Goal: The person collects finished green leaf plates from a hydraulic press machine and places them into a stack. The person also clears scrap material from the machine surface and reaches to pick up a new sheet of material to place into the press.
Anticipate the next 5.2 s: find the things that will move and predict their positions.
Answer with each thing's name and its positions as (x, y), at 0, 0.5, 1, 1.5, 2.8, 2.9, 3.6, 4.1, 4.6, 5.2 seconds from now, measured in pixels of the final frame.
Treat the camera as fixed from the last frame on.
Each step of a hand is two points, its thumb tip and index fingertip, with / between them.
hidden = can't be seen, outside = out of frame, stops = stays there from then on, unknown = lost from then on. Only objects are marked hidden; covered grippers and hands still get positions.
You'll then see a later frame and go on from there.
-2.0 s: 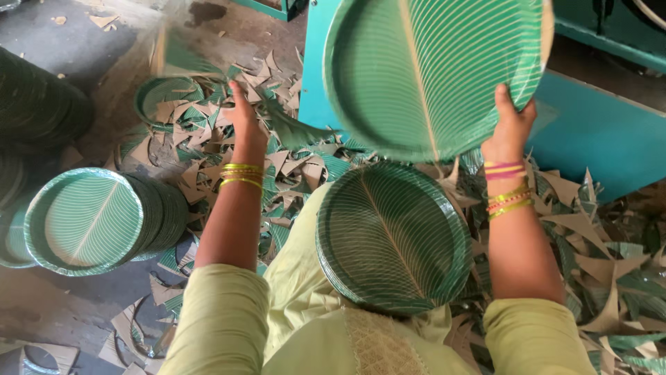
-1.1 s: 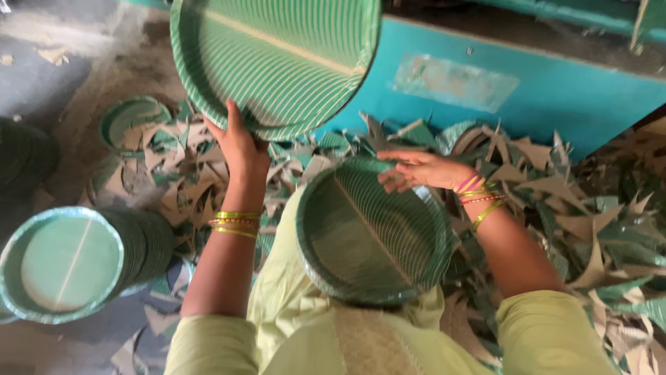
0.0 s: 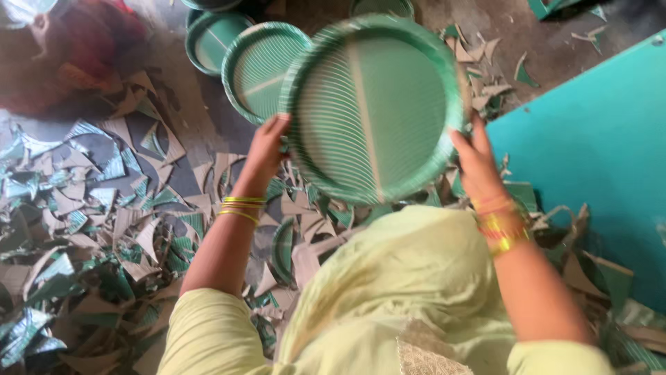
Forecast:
green leaf plate: (375, 107) (254, 49) (257, 42) (298, 69) stops
small stack of green leaf plates: (373, 117) (251, 64) (246, 51) hidden hidden hidden hidden hidden hidden hidden
bundle of green leaf-print sheets: hidden hidden hidden hidden outside outside outside outside (640, 262) (620, 228)
bundle of green leaf-print sheets: hidden hidden hidden hidden outside outside outside outside (653, 273) (650, 238)
left hand: (284, 116)/(290, 117) (244, 102)/(237, 106) (246, 97)/(253, 105) (361, 169)/(362, 173) outside/(630, 345) outside/(648, 353) (596, 296)/(595, 279) (558, 317)/(569, 310) (480, 173)/(477, 163) (476, 89)/(480, 77)
right hand: (453, 131)/(462, 105) (357, 104)/(356, 86) (572, 298)/(572, 287) outside outside outside outside outside outside outside

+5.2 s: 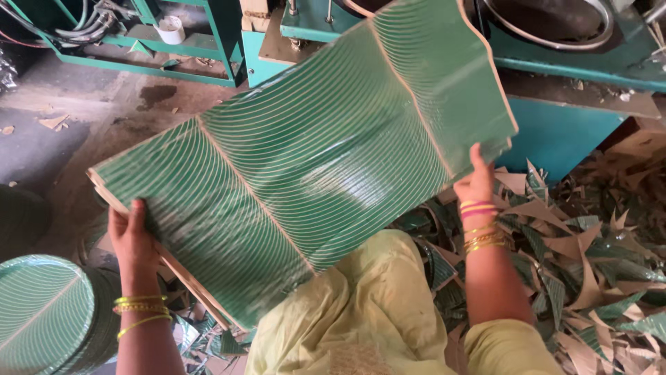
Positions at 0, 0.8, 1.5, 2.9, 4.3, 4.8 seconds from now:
bundle of green leaf-print sheets: (312, 167) (458, 88) (481, 12) outside (498, 16) (498, 16)
bundle of green leaf-print sheets: (315, 161) (458, 85) (480, 11) outside (498, 14) (498, 14)
left hand: (137, 200)/(133, 190) (286, 17)/(289, 17) outside outside (469, 325)/(483, 341) (475, 334)/(487, 343)
right hand: (476, 147)/(484, 143) (638, 165)/(647, 154) (647, 81)/(649, 78) (592, 21)/(619, 17) (488, 220)/(480, 226) (481, 219)/(474, 221)

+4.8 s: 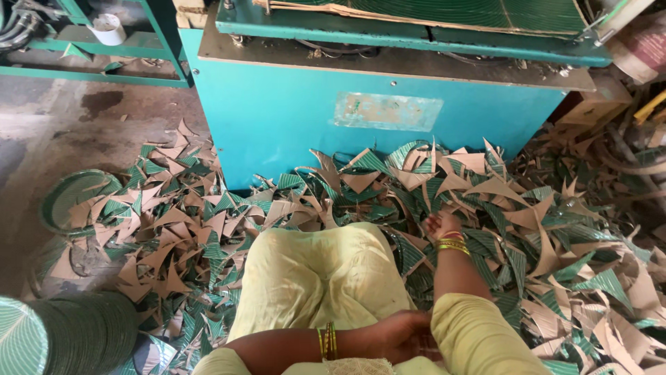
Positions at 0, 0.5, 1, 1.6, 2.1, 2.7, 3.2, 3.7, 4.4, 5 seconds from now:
green leaf plate: hidden hidden hidden hidden hidden hidden hidden hidden (353, 4) (251, 195)
green leaf plate: hidden hidden hidden hidden hidden hidden hidden hidden (490, 16) outside
left hand: (436, 319)/(447, 326) (436, 315)/(441, 317) (433, 342)/(434, 342) (438, 336)/(432, 346) (443, 325)/(445, 330) (440, 330)/(438, 340) (443, 340)/(430, 350) (404, 235)/(415, 228) (335, 16)/(286, 39) (192, 194)/(175, 193)
right hand: (441, 206)/(435, 209) (428, 204)/(425, 208) (422, 208)/(422, 210) (418, 213)/(415, 214) (420, 213)/(417, 214) (412, 214)/(409, 215) (412, 214)/(410, 215) (448, 174)/(447, 174) (571, 34)/(594, 40) (567, 42)/(591, 67)

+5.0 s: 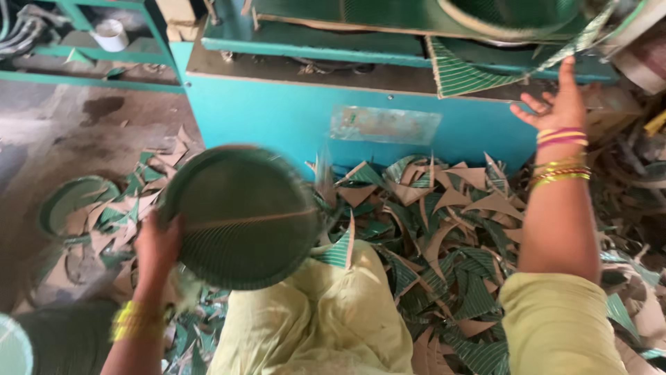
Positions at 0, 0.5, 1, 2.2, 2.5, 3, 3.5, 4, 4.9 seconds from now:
green leaf plate: (241, 217) (234, 231) (345, 209) hidden hidden hidden hidden hidden hidden
green leaf plate: (512, 12) (469, 50) (355, 203) (333, 264) (332, 266) (329, 270) (323, 287) stops
left hand: (179, 218)/(163, 215) (174, 252)/(150, 242) (265, 191)/(257, 178) (266, 260)/(254, 247) (266, 263)/(256, 252) (264, 267)/(250, 254) (262, 294)/(234, 267) (308, 182)/(282, 143) (226, 119)/(221, 113)
right hand: (569, 64)/(596, 88) (500, 109)/(515, 97) (417, 212)/(416, 199) (383, 365)/(383, 314) outside/(374, 323) (404, 354)/(386, 276) (380, 243)/(368, 234) (487, 132)/(485, 119) (571, 53)/(598, 69)

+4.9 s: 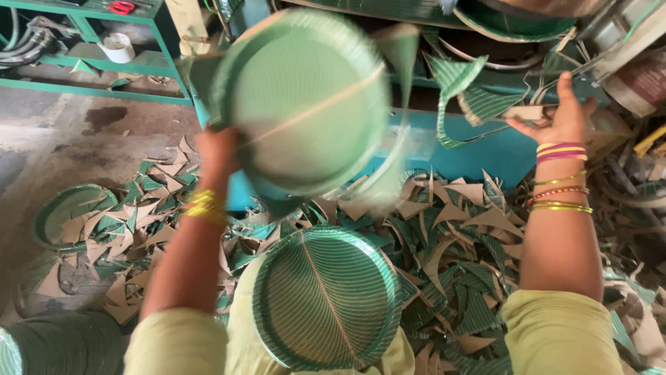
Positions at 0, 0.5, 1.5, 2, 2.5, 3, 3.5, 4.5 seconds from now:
green leaf plate: (302, 104) (75, 198) (342, 144) (441, 125) (366, 203) hidden hidden hidden
green leaf plate: (515, 19) (523, 46) (341, 193) (441, 127) (369, 201) (331, 284) (323, 288) (318, 287)
green sheet offcut: (487, 104) (487, 104) (487, 104) (487, 104) (487, 104) (487, 104) (417, 105) hidden
left hand: (234, 131)/(230, 126) (41, 241)/(17, 223) (206, 145)/(229, 138) (304, 209)/(336, 208) (223, 160)/(225, 151) (280, 259)/(258, 251) (259, 264)/(247, 261) (294, 193)/(271, 164)
right hand: (567, 78)/(594, 93) (548, 77)/(602, 96) (401, 186)/(409, 164) (454, 196)/(455, 188) (426, 238)/(431, 225) (438, 118)/(467, 94) (414, 111)/(422, 110) (646, 181)/(640, 174)

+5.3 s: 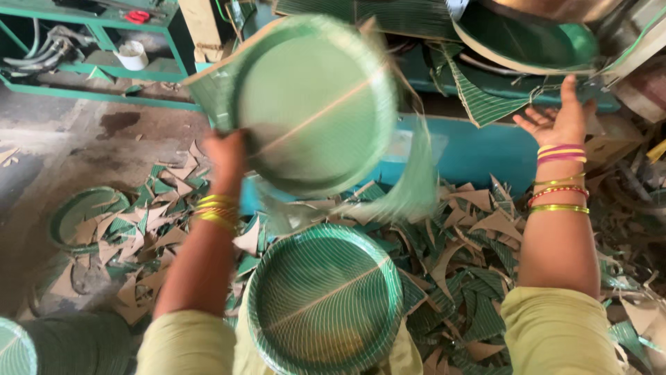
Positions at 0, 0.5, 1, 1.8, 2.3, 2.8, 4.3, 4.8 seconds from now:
green leaf plate: (310, 107) (135, 179) (283, 215) (375, 173) (344, 261) (327, 297) stops
green leaf plate: (526, 36) (479, 73) (302, 210) (373, 173) (346, 256) (333, 286) stops
left hand: (241, 131)/(232, 127) (99, 200)/(55, 192) (198, 177)/(214, 179) (151, 146)/(162, 124) (241, 222)/(251, 223) (276, 264)/(261, 251) (261, 217)/(232, 194) (338, 39)/(309, 69)
right hand: (570, 82)/(594, 102) (498, 141)/(520, 127) (367, 203)/(369, 179) (437, 210)/(456, 188) (412, 265)/(410, 255) (452, 117)/(468, 102) (622, 153)/(638, 154) (552, 101)/(571, 95)

